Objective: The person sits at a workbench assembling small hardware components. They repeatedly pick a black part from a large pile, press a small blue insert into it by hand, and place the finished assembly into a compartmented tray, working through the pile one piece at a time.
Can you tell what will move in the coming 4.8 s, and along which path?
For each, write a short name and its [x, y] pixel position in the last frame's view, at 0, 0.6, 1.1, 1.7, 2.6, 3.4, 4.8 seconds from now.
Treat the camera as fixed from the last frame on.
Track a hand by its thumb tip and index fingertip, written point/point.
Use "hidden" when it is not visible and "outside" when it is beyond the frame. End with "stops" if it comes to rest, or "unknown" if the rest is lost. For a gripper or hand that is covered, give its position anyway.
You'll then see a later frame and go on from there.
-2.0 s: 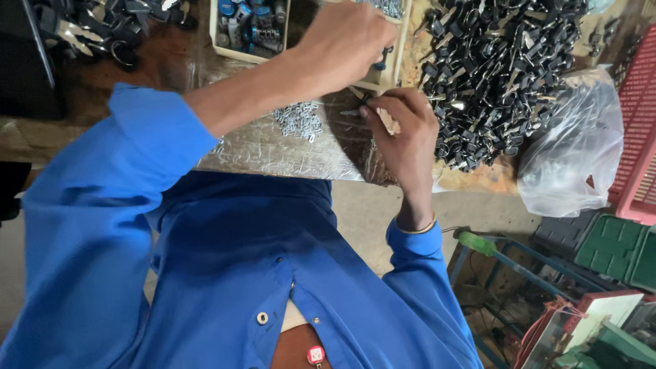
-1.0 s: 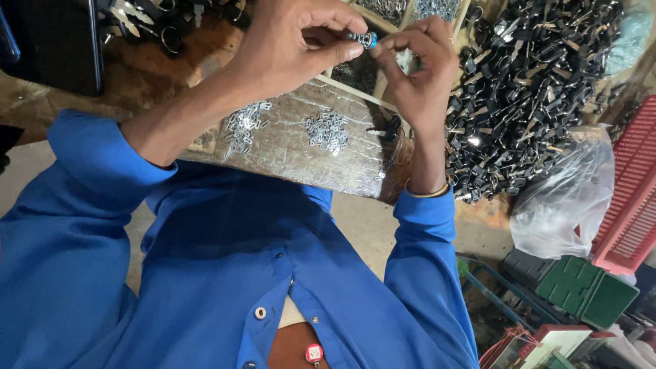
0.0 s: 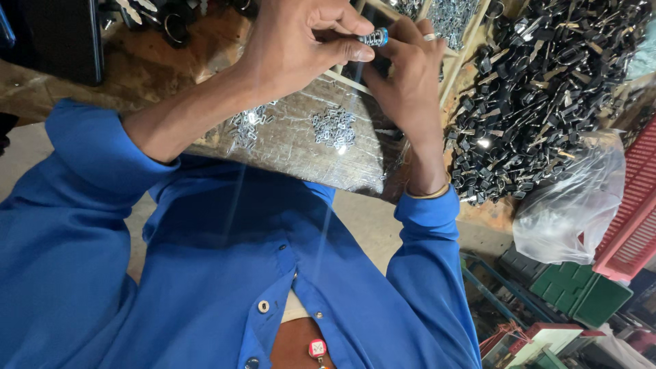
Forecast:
metal lock cylinder with blue cap: [374, 39] [365, 42] [364, 44] [369, 40] [365, 41] stops
left hand: [363, 50]/[364, 27] [361, 56]/[358, 31] [358, 56]/[357, 34] [358, 63]/[355, 35] [355, 62]/[345, 48] [353, 61]/[343, 41] [350, 51]/[347, 34]
right hand: [369, 63]/[379, 57] [379, 45]/[382, 39] [381, 37]/[379, 38] [438, 47]/[453, 40] [385, 45]/[399, 42] [372, 40]/[374, 28] [376, 39]/[385, 33]

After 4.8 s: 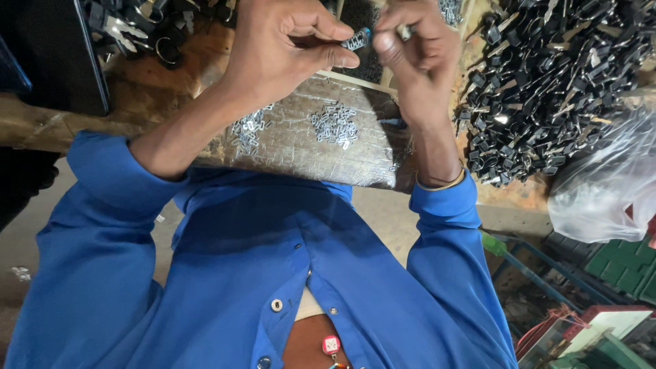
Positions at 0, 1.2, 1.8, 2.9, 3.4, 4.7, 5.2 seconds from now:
metal lock cylinder with blue cap: [357, 41] [363, 38] [354, 44] [357, 44] [362, 37] [360, 38] [334, 94]
left hand: [348, 52]/[342, 36] [354, 51]/[354, 27] [353, 48]/[347, 36] stops
right hand: [372, 37]/[381, 30] [382, 49]/[386, 40] [365, 36]/[365, 33] [371, 38]/[373, 31] [370, 45]/[367, 18] [384, 46]/[373, 24] [407, 133]/[414, 117]

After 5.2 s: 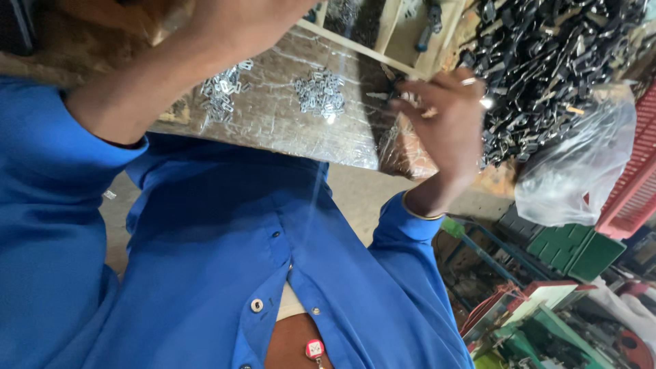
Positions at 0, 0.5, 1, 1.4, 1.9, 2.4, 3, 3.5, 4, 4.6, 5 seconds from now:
metal lock cylinder with blue cap: [321, 47] [293, 101] [270, 144] [280, 141] [268, 137] [246, 130] [277, 142] [286, 144] [304, 164] [294, 150] [295, 145]
right hand: [393, 102]/[402, 85] [304, 144]/[322, 124] [303, 178]/[307, 171] [300, 150]/[302, 140] [277, 147]/[277, 135] [287, 157]/[283, 146] [297, 162]/[298, 158] [294, 154]/[311, 150] [373, 150]/[381, 143] [340, 167]/[352, 160] [314, 166]/[322, 161]

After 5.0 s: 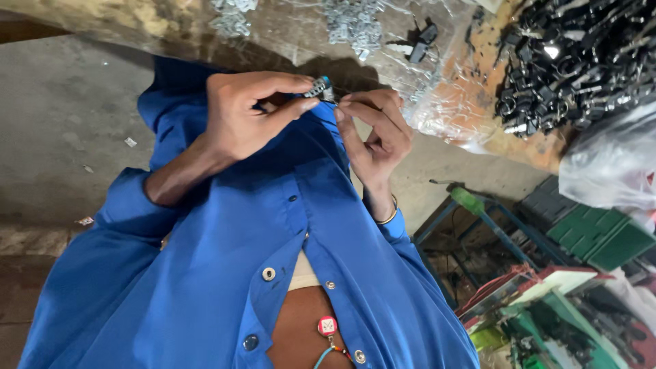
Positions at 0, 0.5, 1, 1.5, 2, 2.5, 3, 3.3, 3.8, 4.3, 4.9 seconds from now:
metal lock cylinder with blue cap: [318, 87] [316, 85] [226, 60] [304, 81] [303, 86] [301, 80] [306, 84] [311, 85] stops
left hand: [308, 102]/[306, 82] [298, 102]/[300, 86] [223, 78]/[210, 64] [297, 97]/[291, 79] [292, 102]/[289, 88] [296, 97]/[289, 77] [302, 101]/[292, 82] [297, 102]/[295, 89] [306, 106]/[302, 88] stops
right hand: [338, 114]/[349, 108] [318, 98]/[332, 91] [259, 93]/[251, 59] [324, 85]/[330, 80] [320, 86]/[328, 68] [328, 107]/[336, 93] [318, 95]/[324, 91] [309, 104]/[321, 95] [391, 108]/[411, 94] [369, 122]/[399, 97] [364, 120]/[376, 117]

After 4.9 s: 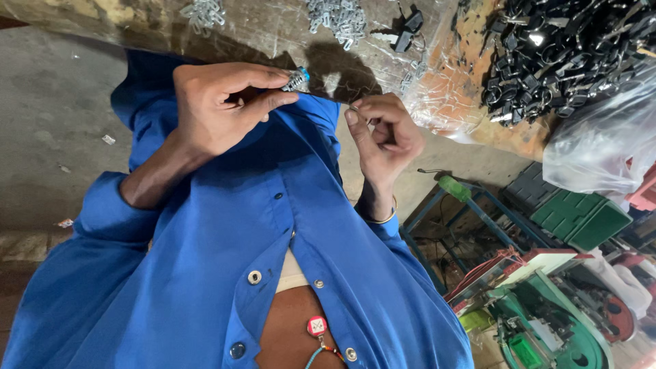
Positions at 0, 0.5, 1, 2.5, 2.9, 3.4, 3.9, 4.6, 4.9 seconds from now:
metal lock cylinder with blue cap: [296, 80] [297, 77] [300, 75] [299, 75] [305, 88] [303, 106] [302, 95] [306, 145] hidden
black-headed keys on a ring: [406, 33] [406, 33] [406, 33] [406, 33] [406, 33] [407, 42] [353, 93] hidden hidden
left hand: [288, 95]/[283, 76] [293, 94]/[281, 73] [285, 97]/[283, 83] [287, 95]/[281, 78] [293, 105]/[290, 93] [308, 115]/[310, 95] [295, 100]/[296, 84] [296, 121]/[292, 96] [307, 116]/[303, 96]
right hand: [349, 113]/[362, 109] [322, 92]/[326, 87] [302, 97]/[319, 83] [302, 90]/[320, 79] [301, 100]/[318, 70] [389, 51]/[410, 30] [345, 101]/[357, 83] [349, 146]/[341, 141] [537, 9]/outside

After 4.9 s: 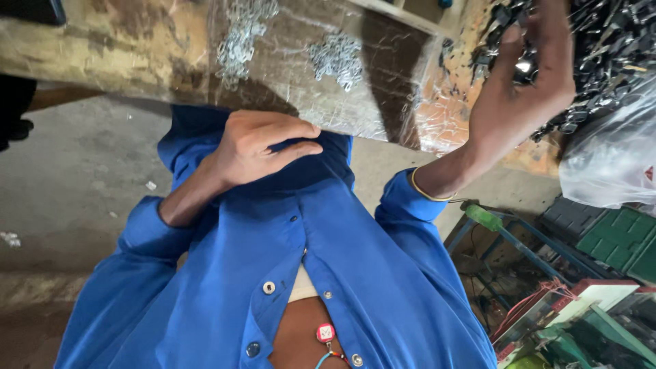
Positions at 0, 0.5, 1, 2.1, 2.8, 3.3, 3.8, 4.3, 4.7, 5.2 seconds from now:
left hand: [316, 149]/[312, 133] [341, 141]/[342, 125] [416, 27]/[410, 13] outside outside outside outside outside outside outside

